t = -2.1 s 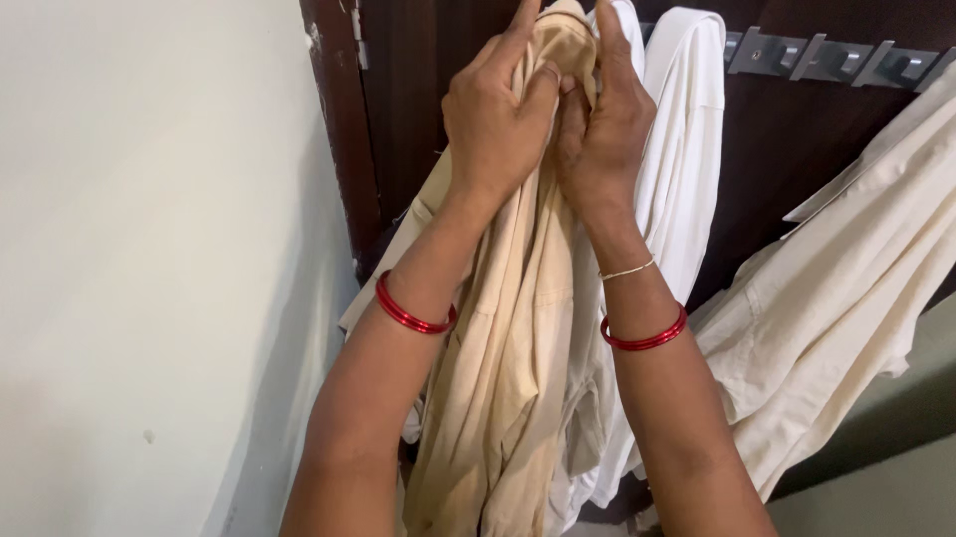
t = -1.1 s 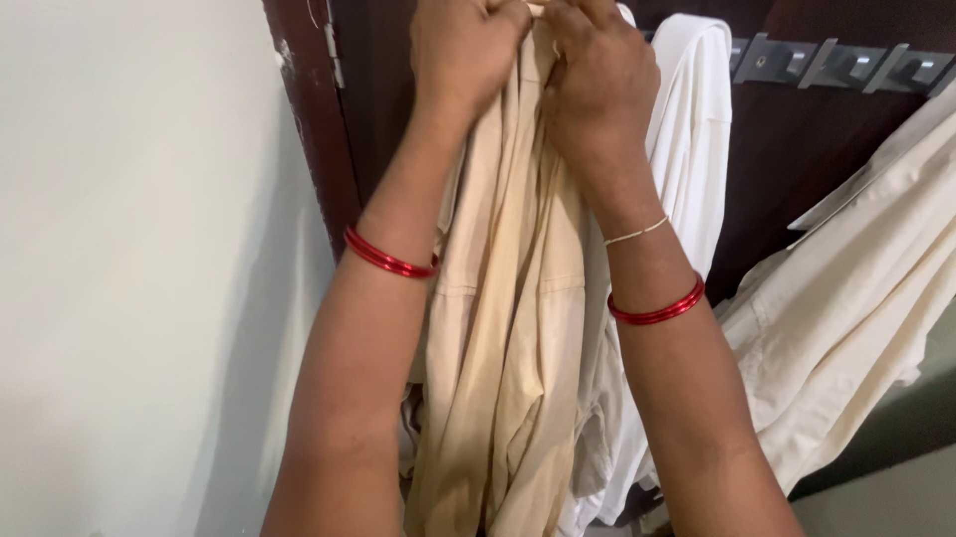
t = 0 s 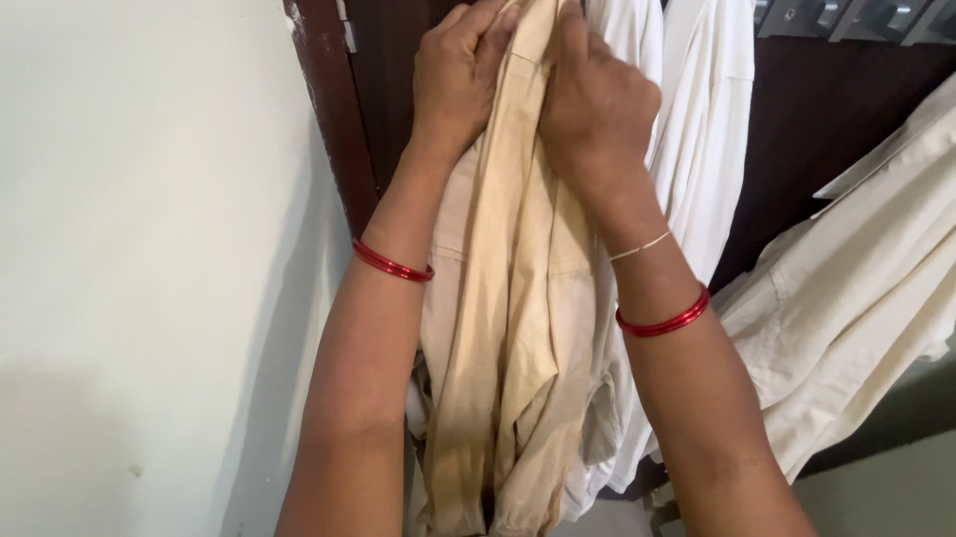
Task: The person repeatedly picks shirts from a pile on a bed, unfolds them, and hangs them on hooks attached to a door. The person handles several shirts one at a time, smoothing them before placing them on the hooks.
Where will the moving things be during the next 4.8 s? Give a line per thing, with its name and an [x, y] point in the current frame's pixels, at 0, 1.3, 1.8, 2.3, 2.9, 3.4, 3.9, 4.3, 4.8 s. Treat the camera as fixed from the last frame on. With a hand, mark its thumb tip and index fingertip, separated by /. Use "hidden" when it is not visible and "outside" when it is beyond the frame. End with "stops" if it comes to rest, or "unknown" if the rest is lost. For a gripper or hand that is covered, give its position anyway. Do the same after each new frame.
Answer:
tan long-sleeved shirt: [508, 276] [495, 313] [474, 326] [467, 281] [466, 323] [453, 337] [416, 378] [414, 366] [419, 364]
left hand: [514, 12]/outside [446, 142]/[464, 142] [488, 230]/[469, 188] [502, 283]/[428, 210] [509, 342]/[399, 254] [493, 374]/[376, 308] [465, 422]/[344, 378] [454, 433]/[339, 396] [446, 447]/[354, 417]
right hand: [563, 56]/[571, 7] [510, 207]/[523, 160] [506, 271]/[512, 217] [509, 295]/[509, 257] [498, 345]/[501, 298] [490, 393]/[473, 356] [458, 445]/[453, 420] [445, 461]/[440, 418] [442, 463]/[443, 431]

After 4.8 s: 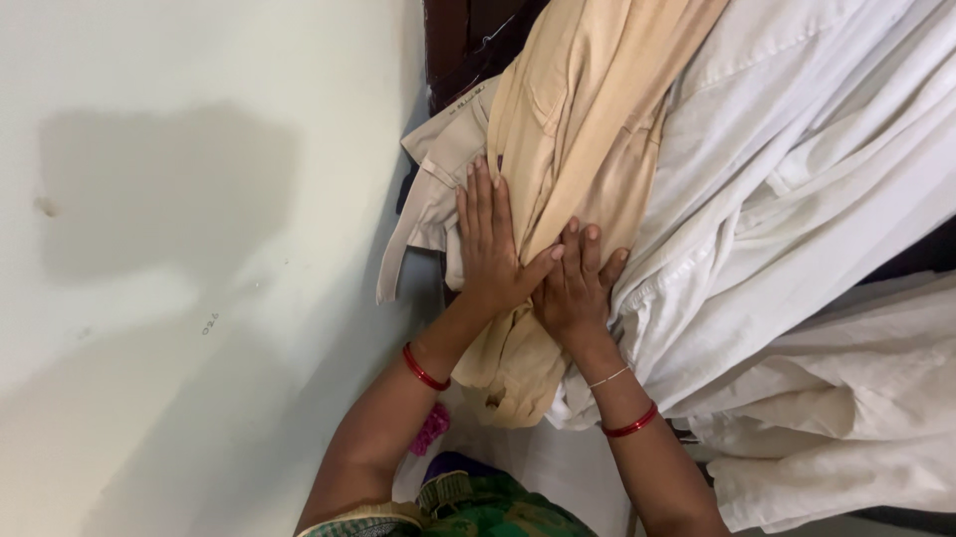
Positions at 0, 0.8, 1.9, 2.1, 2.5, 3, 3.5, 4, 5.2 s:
tan long-sleeved shirt: [575, 157] [693, 118] [652, 287] [652, 287] [652, 287] [652, 287] [652, 287] hidden hidden
left hand: [558, 247]/[496, 175] [605, 253]/[599, 202] [554, 502]/[567, 435] [553, 488]/[583, 454] [541, 481]/[583, 472] [550, 536]/outside outside outside outside
right hand: [541, 268]/[559, 238] [607, 266]/[630, 230] [540, 505]/[576, 463] [583, 519]/[602, 472] outside/[623, 525] outside outside outside outside

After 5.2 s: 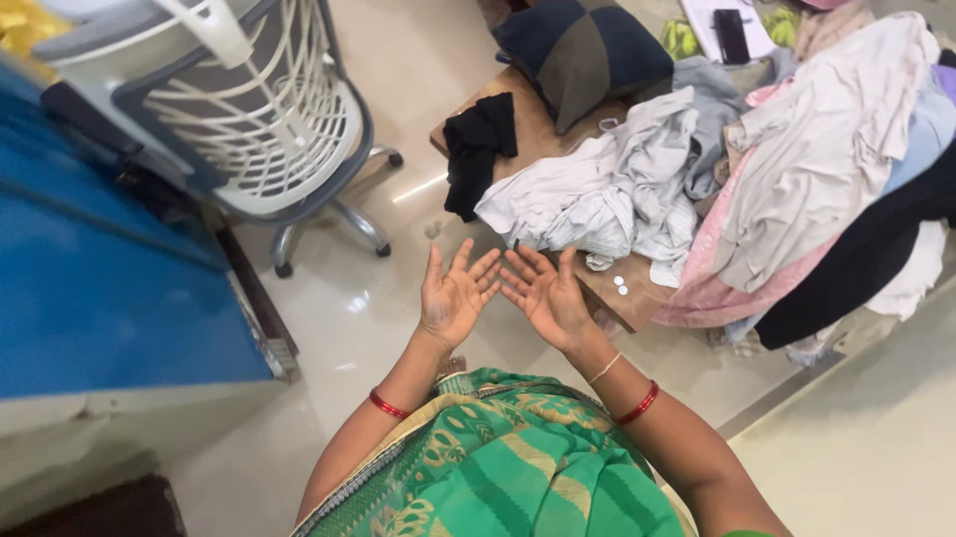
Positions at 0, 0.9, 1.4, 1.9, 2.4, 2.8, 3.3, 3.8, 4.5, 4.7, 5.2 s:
white pinstriped shirt: [575, 216] [575, 216] [575, 216] [575, 216] [562, 222] [569, 200] [600, 182] [623, 166] [561, 121] [512, 142] [370, 225]
left hand: [430, 248]/[476, 238] [504, 181]/[532, 199] [558, 181]/[563, 204] [569, 182]/[564, 202] [577, 216]/[554, 205] [572, 202]/[563, 171] [605, 108]/[610, 107] [650, 63]/[663, 66] [494, 75]/[502, 70] [438, 108]/[450, 106] [251, 242]/[261, 221]
right hand: [572, 249]/[516, 249] [613, 214]/[562, 213] [609, 213]/[578, 222] [589, 219]/[583, 222] [572, 228]/[578, 229] [604, 156]/[599, 152] [639, 144]/[658, 122] [644, 178]/[672, 155] [625, 101]/[616, 78] [556, 111]/[545, 97] [379, 194]/[359, 183]

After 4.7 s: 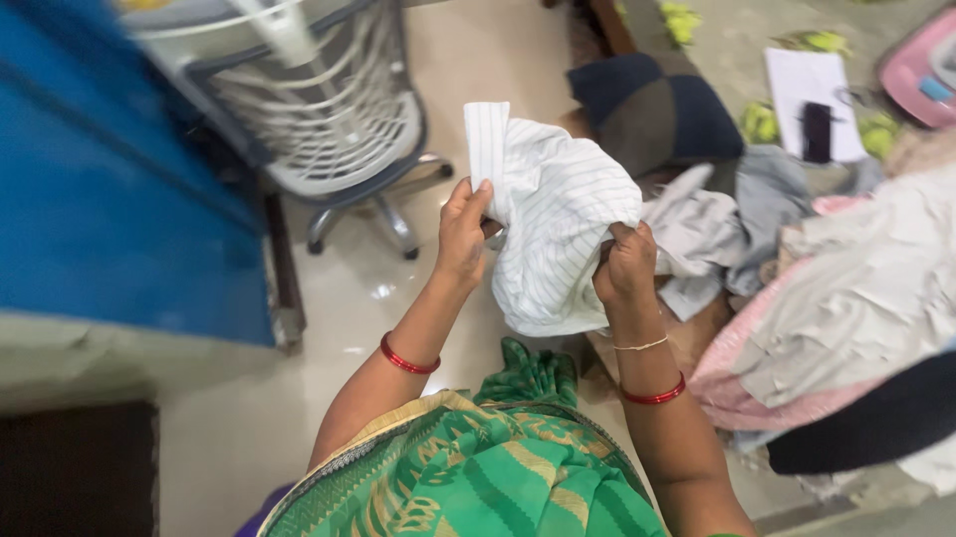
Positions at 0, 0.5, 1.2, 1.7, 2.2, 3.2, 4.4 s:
white pinstriped shirt: [556, 224] [354, 285] [195, 435] [208, 458] [222, 451] outside outside
left hand: [487, 182]/[500, 182] [243, 272]/[262, 251] [172, 361]/[177, 376] [121, 410]/[127, 405] [129, 467]/[141, 473] outside outside
right hand: [610, 217]/[602, 199] [398, 250]/[380, 234] [149, 374]/[121, 352] [144, 388]/[106, 381] [137, 358]/[120, 354] outside outside

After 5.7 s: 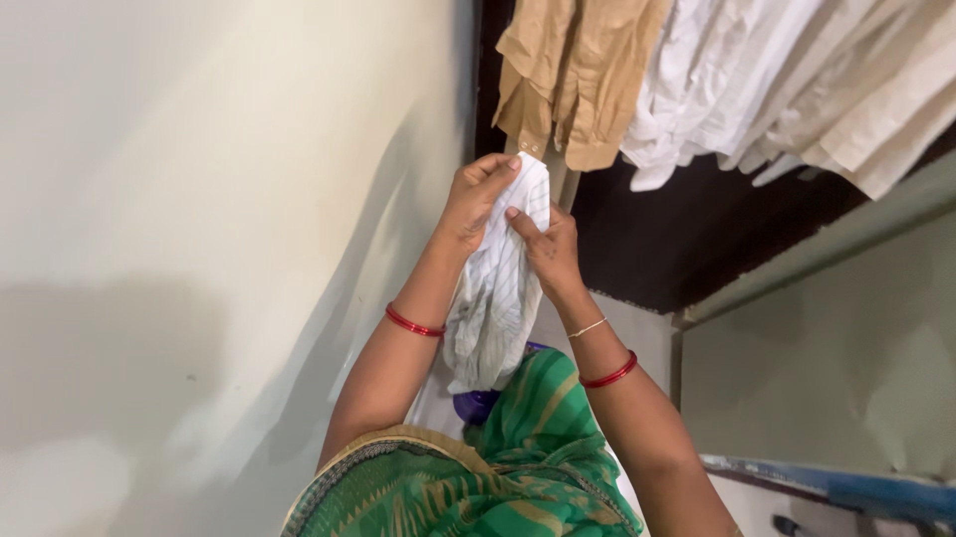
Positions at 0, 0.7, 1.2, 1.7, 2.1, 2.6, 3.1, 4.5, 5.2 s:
white pinstriped shirt: [497, 283] [469, 147] [430, 116] [376, 115] [372, 83] [405, 56] outside outside outside
left hand: [517, 162]/[526, 165] [449, 44]/[456, 56] [395, 35]/[407, 42] [353, 6]/[363, 12] outside outside outside outside unknown
right hand: [509, 211]/[509, 208] [463, 60]/[455, 62] [413, 55]/[412, 66] [368, 39]/[371, 52] [399, 9]/[383, 3] outside outside outside outside

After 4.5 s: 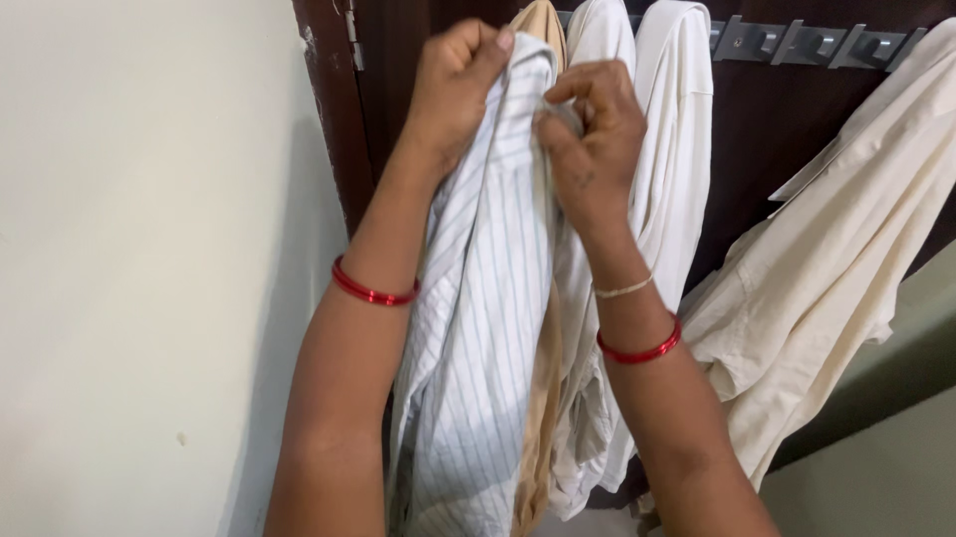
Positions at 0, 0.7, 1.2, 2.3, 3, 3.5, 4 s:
white pinstriped shirt: [478, 298] [487, 267] [489, 265] [493, 257] [499, 301] [502, 351] [506, 372]
right hand: [548, 120]/[558, 109] [560, 47]/[556, 48] [569, 69]/[565, 60] [590, 99]/[596, 56] [557, 192]/[564, 162] [540, 271]/[541, 230] [520, 296]/[541, 238]

